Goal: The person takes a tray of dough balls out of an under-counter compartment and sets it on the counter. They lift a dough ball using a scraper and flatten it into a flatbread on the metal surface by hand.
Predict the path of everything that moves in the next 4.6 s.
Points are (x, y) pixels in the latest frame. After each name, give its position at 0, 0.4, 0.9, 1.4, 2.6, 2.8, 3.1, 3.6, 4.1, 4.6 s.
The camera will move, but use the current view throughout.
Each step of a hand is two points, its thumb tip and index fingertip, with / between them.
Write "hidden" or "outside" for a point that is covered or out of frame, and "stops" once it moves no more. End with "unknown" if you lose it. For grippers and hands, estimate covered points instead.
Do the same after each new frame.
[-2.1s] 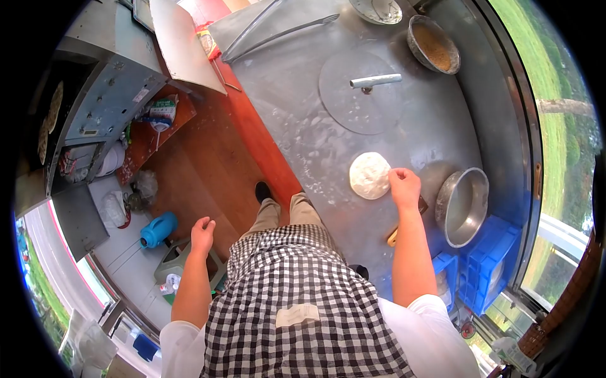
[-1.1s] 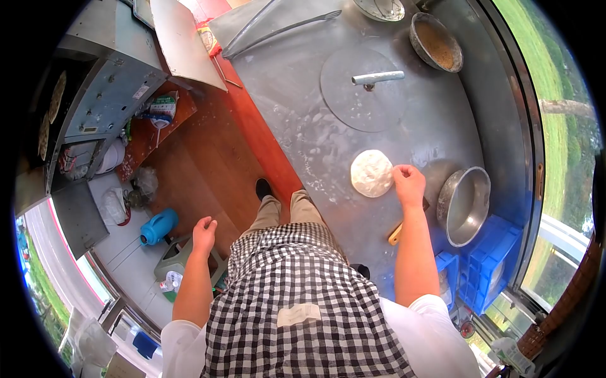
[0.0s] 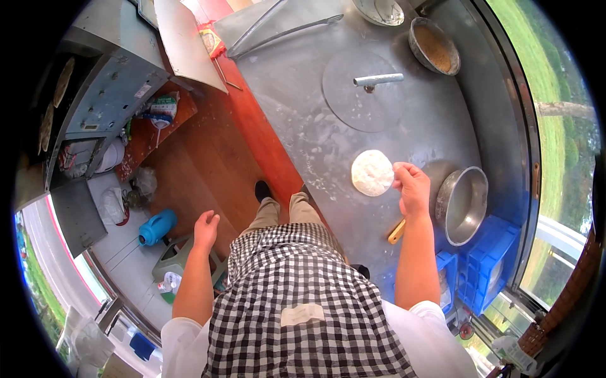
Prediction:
left hand: (217, 216)/(213, 213) (210, 217)/(206, 214) (200, 244)/(198, 242) (231, 282)/(230, 281) (255, 319)/(259, 318) (270, 319)/(274, 317) (276, 319)/(280, 317) (280, 342)/(283, 340) (302, 325)/(307, 321) (291, 329)/(295, 326)
right hand: (395, 165)/(394, 166) (371, 168)/(369, 167) (290, 170)/(289, 168) (221, 203)/(218, 204) (143, 308)/(149, 312) (153, 319)/(160, 322) (176, 336)/(182, 337) (202, 341)/(208, 341) (209, 324)/(211, 320) (194, 335)/(205, 333)

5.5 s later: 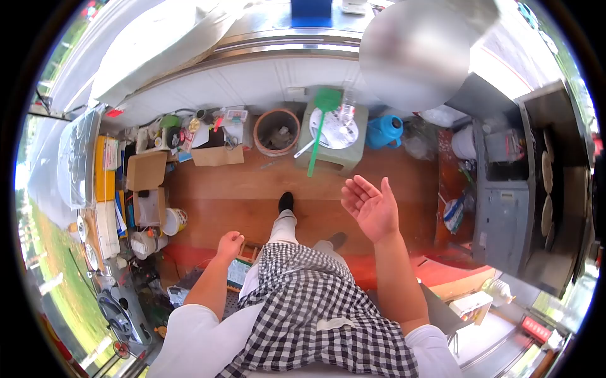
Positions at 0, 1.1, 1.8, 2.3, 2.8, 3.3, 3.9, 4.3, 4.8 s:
left hand: (241, 236)/(238, 235) (336, 190)/(334, 185) (411, 252)/(411, 245) (420, 261)/(420, 256) (451, 301)/(452, 298) (426, 361)/(429, 362) (419, 364)/(422, 368) stops
right hand: (387, 179)/(356, 178) (438, 345)/(442, 326) (374, 377)/(372, 376) (376, 375)/outside outside outside outside outside outside

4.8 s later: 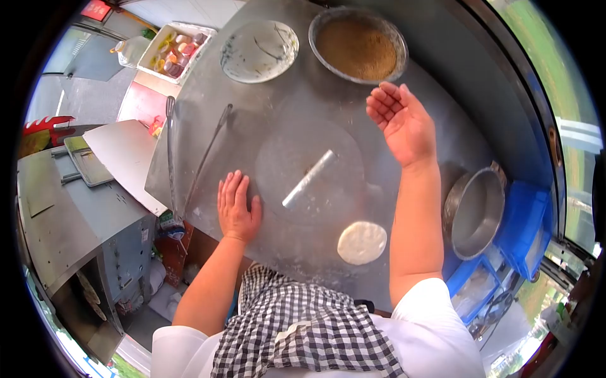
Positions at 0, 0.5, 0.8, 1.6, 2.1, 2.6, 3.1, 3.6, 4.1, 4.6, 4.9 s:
left hand: (254, 199)/(246, 178) (256, 198)/(248, 179) (256, 198)/(249, 181) (324, 257)/(334, 243) (376, 258)/(389, 230) (377, 259)/(393, 234) (357, 282)/(379, 265) unknown
right hand: (403, 89)/(383, 88) (372, 235)/(355, 235) (408, 247)/(390, 240) (403, 280)/(388, 270) (415, 281)/(404, 272) (417, 283)/(406, 274) (406, 283)/(396, 275) (414, 272)/(405, 264) (409, 274)/(400, 267) (398, 265)/(384, 259) (382, 253)/(368, 249)

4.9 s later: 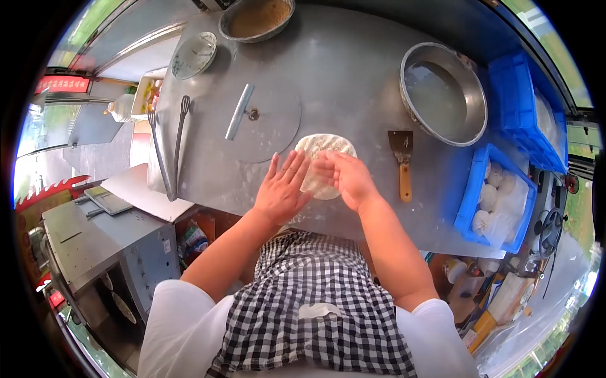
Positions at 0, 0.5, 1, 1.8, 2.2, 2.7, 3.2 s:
left hand: (311, 190)/(305, 155) (306, 200)/(300, 165) (309, 206)/(303, 172) (274, 199)/(264, 174) (274, 191)/(264, 168) (230, 162)/(215, 145) (249, 110)/(242, 114)
right hand: (331, 151)/(320, 156) (328, 128)/(317, 132) (313, 129)/(307, 133) (429, 100)/(430, 97) (340, 143)/(337, 139) (352, 156)/(357, 144) (372, 190)/(383, 176)

